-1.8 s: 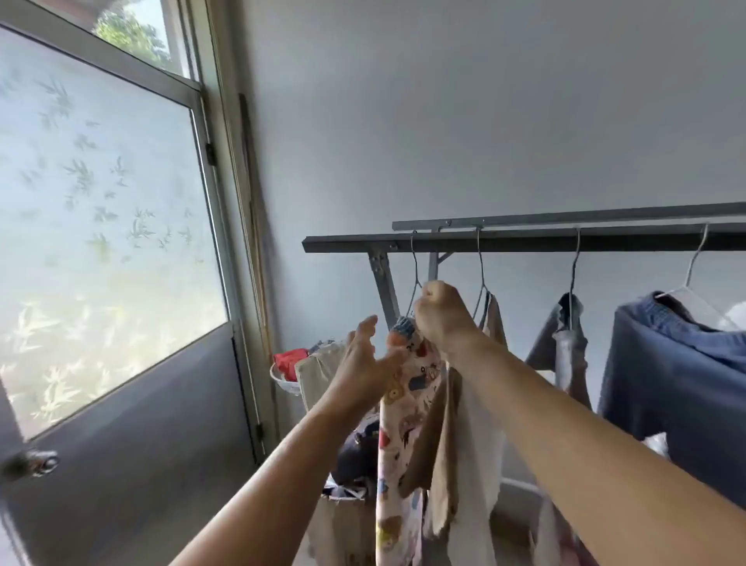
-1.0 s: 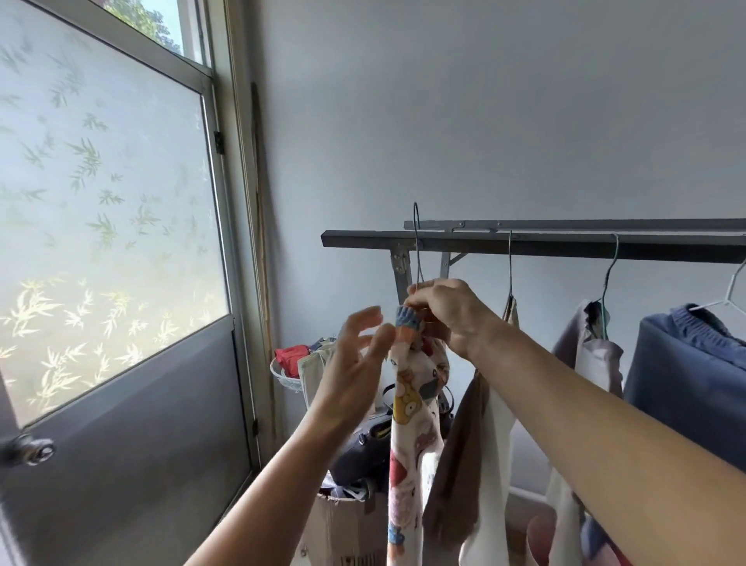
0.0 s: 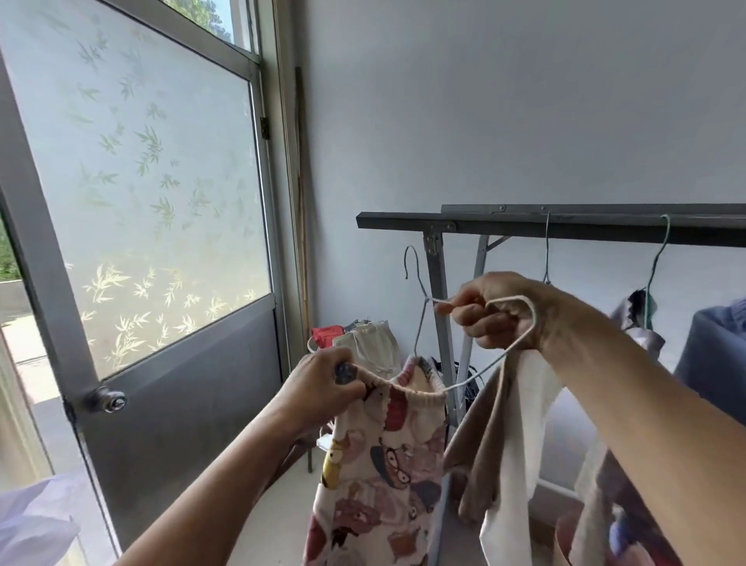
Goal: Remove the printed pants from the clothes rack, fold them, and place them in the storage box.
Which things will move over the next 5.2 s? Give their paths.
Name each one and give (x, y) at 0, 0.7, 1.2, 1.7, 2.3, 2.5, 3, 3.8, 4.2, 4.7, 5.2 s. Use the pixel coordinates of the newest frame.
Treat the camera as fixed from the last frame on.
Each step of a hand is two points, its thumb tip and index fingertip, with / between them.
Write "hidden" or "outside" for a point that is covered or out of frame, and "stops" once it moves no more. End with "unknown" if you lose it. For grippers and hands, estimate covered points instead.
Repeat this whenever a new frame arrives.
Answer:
cartoon-printed pants: (379, 478) (355, 436) (364, 431) (384, 442) (327, 432) (320, 426) (332, 476) (328, 488) (367, 494) (330, 508) (336, 493)
white wire hanger: (449, 338) (477, 299) (473, 303) (428, 317) (492, 262) (483, 275) (479, 301) stops
left hand: (356, 385)/(345, 386) (298, 351)/(318, 322) (321, 344)/(336, 330) (400, 351)/(378, 352) (341, 366)/(349, 353) (332, 348)/(344, 337) (306, 353)/(332, 341) (298, 372)/(255, 375) (308, 364)/(302, 373) (320, 358)/(335, 354) (318, 367)/(298, 350)
right hand: (453, 307)/(441, 307) (506, 269)/(480, 271) (486, 276)/(471, 270) (444, 298)/(423, 293) (492, 274)/(486, 258) (484, 289)/(471, 278) (374, 356)/(364, 313) (355, 356)/(367, 348) (352, 349)/(354, 333) (339, 370)/(348, 350) (331, 346)/(339, 338)

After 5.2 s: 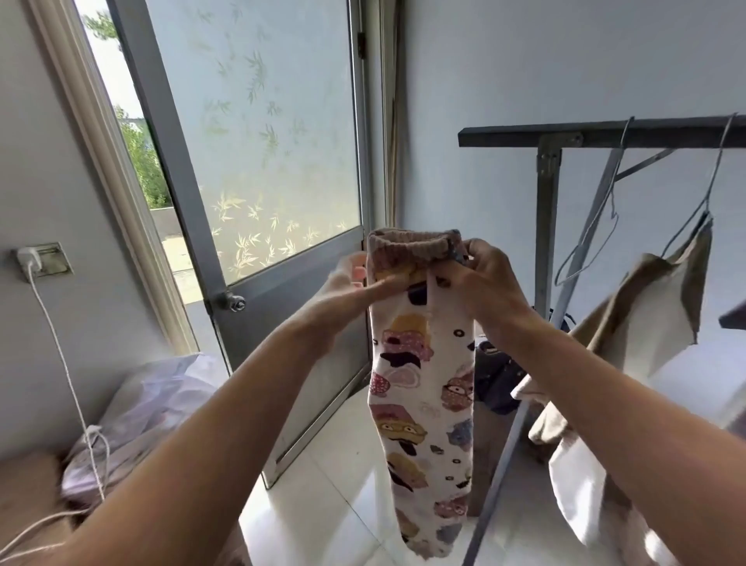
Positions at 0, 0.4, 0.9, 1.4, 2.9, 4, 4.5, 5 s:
cartoon-printed pants: (422, 391) (437, 396) (424, 407) (436, 408) (440, 392) (428, 413) (441, 379) (437, 399)
left hand: (414, 275)/(392, 264) (420, 292)/(415, 291) (399, 265)/(407, 270) (415, 360)/(424, 355) (390, 336)/(395, 329) (460, 263)/(422, 273) (418, 368)/(419, 356) (422, 359)/(419, 355)
right hand: (426, 260)/(433, 255) (459, 231)/(457, 251) (442, 338)/(430, 332) (457, 292)/(439, 288) (478, 311)/(473, 306) (414, 358)/(431, 336) (462, 303)/(449, 306) (487, 299)/(466, 311)

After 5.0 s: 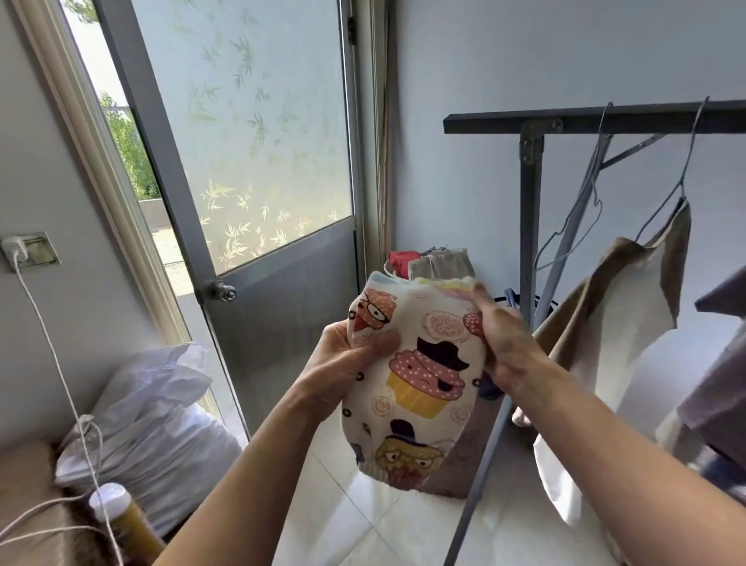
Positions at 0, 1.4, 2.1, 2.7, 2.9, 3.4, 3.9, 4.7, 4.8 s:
cartoon-printed pants: (416, 379) (468, 388) (436, 478) outside outside outside outside (417, 561) hidden
left hand: (400, 340)/(399, 337) (399, 306)/(399, 328) (415, 441)/(399, 457) outside outside outside outside (425, 443)/(430, 429) (431, 423)/(436, 408)
right hand: (466, 283)/(446, 294) (471, 376)/(460, 359) (441, 452)/(443, 453) outside outside outside outside (430, 437)/(422, 426) (435, 416)/(427, 404)

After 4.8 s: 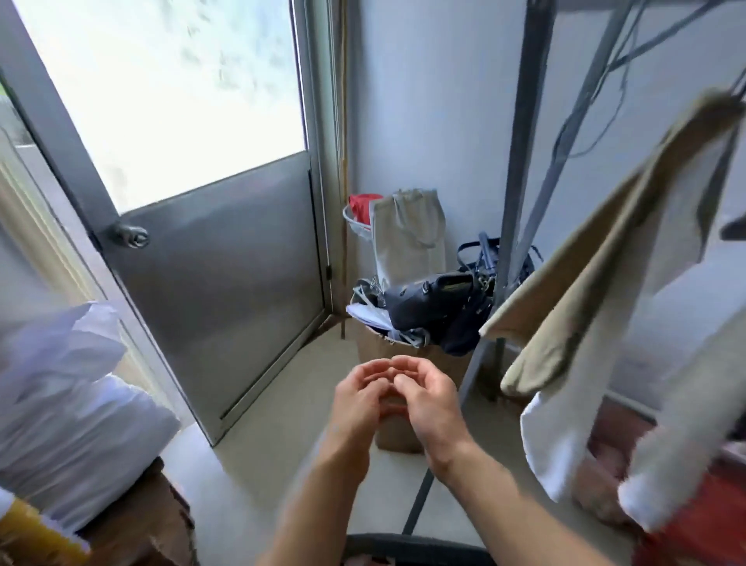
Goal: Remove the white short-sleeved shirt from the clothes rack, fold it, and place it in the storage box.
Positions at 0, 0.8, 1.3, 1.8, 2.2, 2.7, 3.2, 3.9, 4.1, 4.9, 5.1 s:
white shirt with brown short sleeves: (606, 303) (606, 303) (642, 281) outside (690, 399) (650, 356) (470, 307) (427, 294) (440, 290) (420, 313) (401, 328)
left hand: (391, 388)/(398, 369) (660, 163)/(660, 121) (732, 108)/outside (665, 82)/(664, 27) (637, 50)/(661, 39) outside outside outside outside outside (402, 6)/(410, 45)
right hand: (396, 379)/(386, 365) outside outside outside outside outside outside (721, 59)/outside outside outside/(744, 29) (673, 58)/(642, 114)

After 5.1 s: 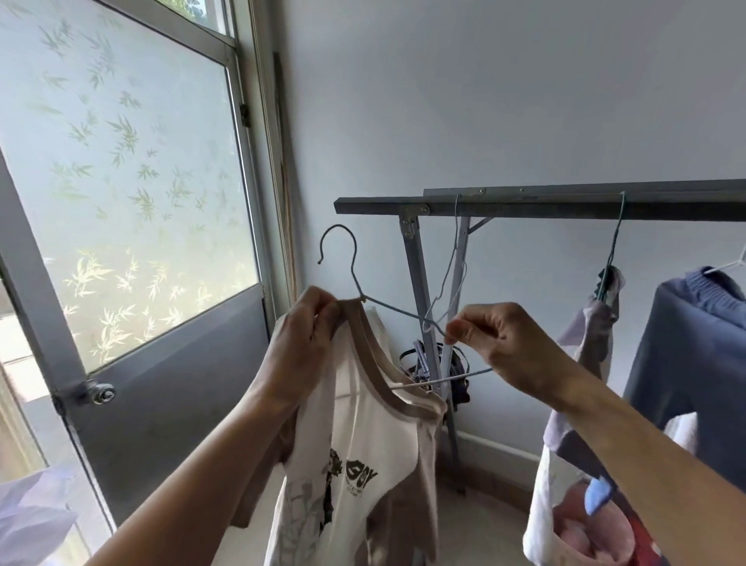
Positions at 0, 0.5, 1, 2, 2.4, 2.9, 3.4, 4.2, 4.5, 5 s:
white shirt with brown short sleeves: (356, 455) (361, 465) (357, 443) (349, 450) (339, 456) (333, 490) (344, 491) (338, 503) (344, 503) (366, 507)
dark grey wire hanger: (375, 333) (477, 354) (558, 247) (501, 287) stops
left hand: (335, 301)/(340, 316) (348, 327)/(354, 339) (388, 332)/(377, 337) (373, 293)/(361, 302) (313, 291)/(305, 302) (258, 343)/(272, 353) (257, 344)/(261, 357) (261, 354)/(249, 375) (292, 339)/(299, 370) (321, 328)/(361, 357)
right hand: (443, 327)/(441, 344) (542, 319)/(561, 343) (621, 236)/(631, 247) (458, 275)/(490, 274) (414, 388)/(407, 404) (404, 337)/(397, 355) (411, 333)/(398, 348) (390, 348)/(396, 367) (375, 346)/(386, 367) (343, 342)/(349, 365)

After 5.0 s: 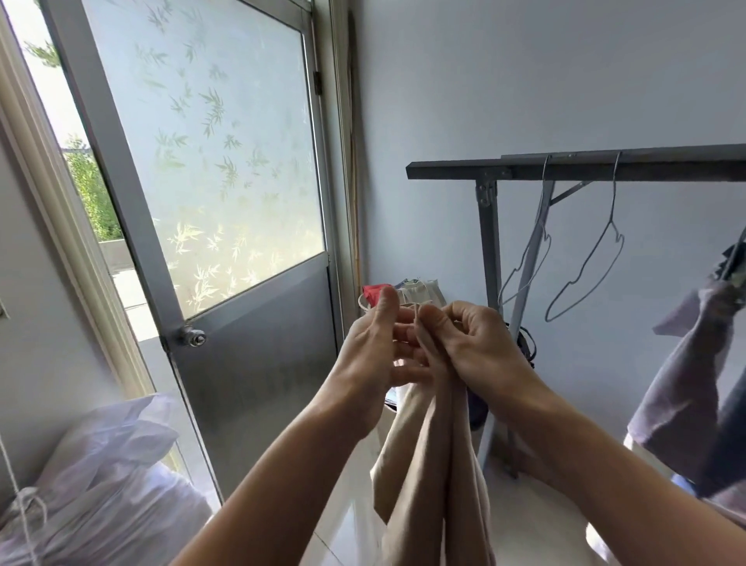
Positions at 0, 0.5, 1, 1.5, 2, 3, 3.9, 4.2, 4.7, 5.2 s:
white shirt with brown short sleeves: (431, 461) (446, 435) (406, 408) (411, 375) (401, 403) (432, 443) (428, 437) (436, 438) (420, 413) (443, 374)
left hand: (396, 286)/(432, 319) (456, 320)/(437, 280) (436, 260)/(416, 281) (403, 245)/(373, 268) (449, 228)/(420, 259) (416, 368)/(408, 334) (403, 320)/(385, 310) (413, 372)/(413, 356) (407, 348)/(403, 367) (383, 354)/(396, 384)
right hand: (417, 303)/(419, 327) (427, 309)/(415, 314) (460, 369)/(462, 373) (490, 302)/(480, 333) (451, 298)/(438, 316) (434, 328)/(425, 332) (442, 335)/(447, 336) (448, 312)/(444, 315) (443, 372)/(435, 369) (474, 316)/(464, 310)

